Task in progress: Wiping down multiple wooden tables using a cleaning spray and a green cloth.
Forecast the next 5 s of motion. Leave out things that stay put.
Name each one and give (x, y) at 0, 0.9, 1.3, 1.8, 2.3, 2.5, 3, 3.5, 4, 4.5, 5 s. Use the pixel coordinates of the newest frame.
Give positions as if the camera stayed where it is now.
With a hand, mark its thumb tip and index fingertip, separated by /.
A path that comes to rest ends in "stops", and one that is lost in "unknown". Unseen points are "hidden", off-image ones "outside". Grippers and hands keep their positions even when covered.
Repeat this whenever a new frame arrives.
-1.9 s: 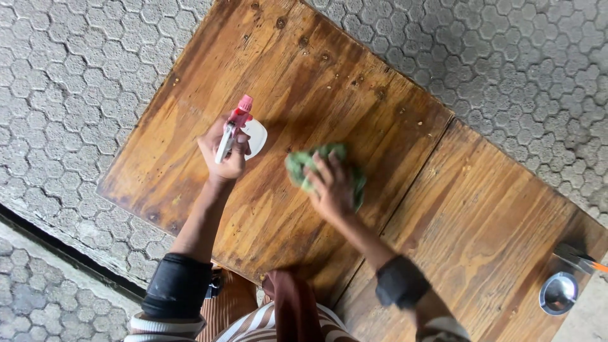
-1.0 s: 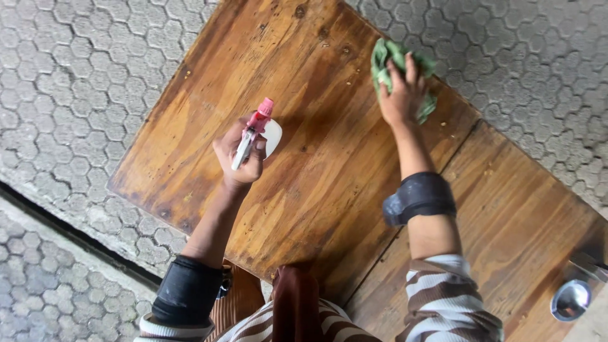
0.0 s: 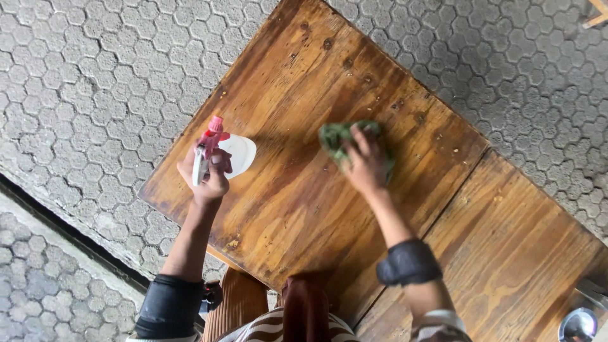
white spray bottle with pink nozzle: (226, 151) (225, 148) (225, 146) (220, 144) (222, 144) (223, 145) (222, 143) (220, 145) (215, 143) (210, 151) (203, 158)
green cloth: (355, 148) (296, 218) (412, 128) (316, 145) (414, 116) (391, 82) (375, 152) (356, 86) (373, 163) (315, 146) (361, 212)
left hand: (218, 155)/(221, 135) (221, 151)/(221, 141) (219, 156)/(218, 140) (216, 151)/(217, 137) (219, 152)/(218, 136) (220, 152)/(219, 138) (218, 154)/(218, 137) (219, 152)/(217, 142) (211, 152)/(210, 138) (208, 151)/(209, 140) (197, 157)/(201, 143)
right hand: (336, 155)/(341, 136) (285, 235)/(277, 221) (396, 135)/(406, 117) (297, 156)/(296, 143) (394, 124)/(404, 107) (372, 88)/(380, 72) (361, 164)/(367, 146) (337, 98)/(340, 80) (359, 176)/(365, 160) (296, 153)/(296, 139) (346, 214)/(355, 201)

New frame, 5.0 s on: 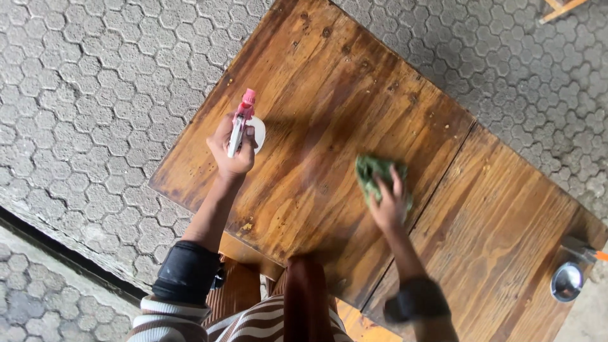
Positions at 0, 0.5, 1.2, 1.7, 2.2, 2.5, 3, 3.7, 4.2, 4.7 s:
white spray bottle with pink nozzle: (249, 126) (226, 132) (175, 174) (168, 172) (165, 171) (163, 172) (165, 170) (167, 175) (162, 177) (186, 184)
green cloth: (383, 182) (276, 192) (308, 185) (264, 253) (261, 192) (221, 238) (282, 185) (340, 226) (261, 231) (357, 230)
left hand: (244, 124)/(246, 112) (229, 124)/(226, 112) (171, 171)/(175, 153) (166, 170)/(169, 155) (166, 168)/(168, 156) (164, 168)/(166, 157) (167, 166)/(169, 155) (160, 171)/(170, 159) (150, 176)/(166, 156) (180, 183)/(189, 166)
right hand: (368, 187)/(376, 172) (261, 203)/(260, 191) (286, 187)/(294, 170) (248, 258)/(247, 249) (240, 197)/(245, 181) (209, 245)/(198, 237) (260, 186)/(266, 170) (324, 225)/(335, 211) (244, 240)/(246, 224) (340, 224)/(353, 214)

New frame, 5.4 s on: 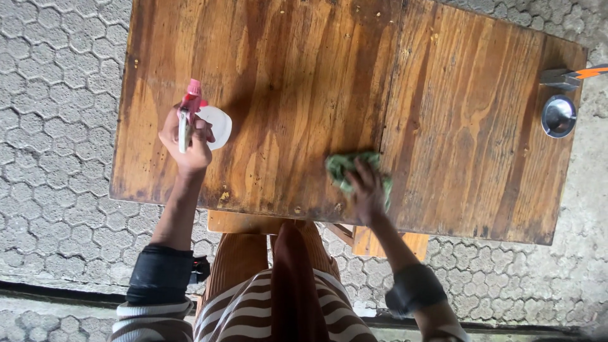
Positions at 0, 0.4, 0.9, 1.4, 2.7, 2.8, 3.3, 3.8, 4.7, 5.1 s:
white spray bottle with pink nozzle: (203, 122) (204, 122) (207, 116) (205, 108) (209, 92) (213, 93) (209, 91) (210, 85) (194, 78) (193, 78)
green cloth: (357, 178) (312, 160) (362, 153) (319, 188) (378, 69) (373, 42) (320, 134) (362, 17) (370, 31) (301, 25)
left hand: (200, 121)/(201, 105) (198, 122)/(199, 102) (201, 118)/(201, 100) (198, 109)/(198, 97) (205, 99)/(198, 87) (207, 98)/(199, 88) (204, 93)/(201, 89) (206, 88)/(201, 83) (190, 76)/(189, 76) (194, 78)/(194, 86)
right hand: (349, 185)/(346, 169) (299, 174)/(294, 158) (348, 163)/(349, 145) (312, 200)/(300, 196) (366, 82)/(367, 65) (360, 56)/(360, 39) (317, 151)/(305, 139) (349, 29)/(350, 12) (358, 46)/(359, 27) (289, 42)/(285, 26)

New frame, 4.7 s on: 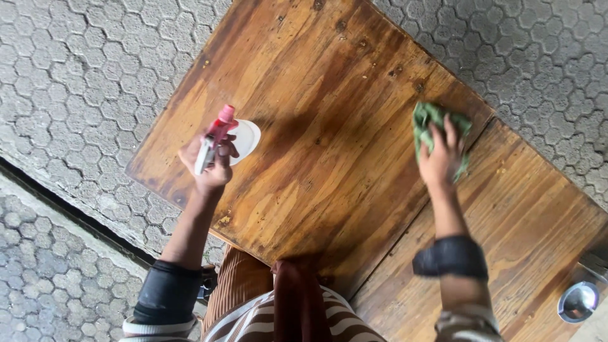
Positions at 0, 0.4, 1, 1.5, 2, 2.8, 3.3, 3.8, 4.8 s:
white spray bottle with pink nozzle: (231, 139) (231, 135) (230, 138) (228, 137) (225, 139) (165, 143) (114, 167) (97, 166) (100, 164)
green cloth: (441, 136) (374, 97) (427, 129) (330, 132) (396, 175) (308, 240) (335, 138) (270, 224) (225, 209)
left hand: (226, 143)/(229, 128) (230, 142)/(230, 137) (228, 144)/(225, 127) (225, 142)/(226, 130) (216, 148)/(215, 148) (153, 144)/(162, 128) (96, 167)/(116, 152) (85, 167)/(101, 163) (88, 169)/(100, 164)
right hand: (421, 142)/(432, 126) (354, 106)/(358, 90) (406, 134)/(416, 119) (313, 142)/(311, 123) (379, 178)/(384, 165) (298, 239)/(292, 233) (317, 143)/(321, 123) (261, 234)/(250, 220) (216, 223)/(202, 205)

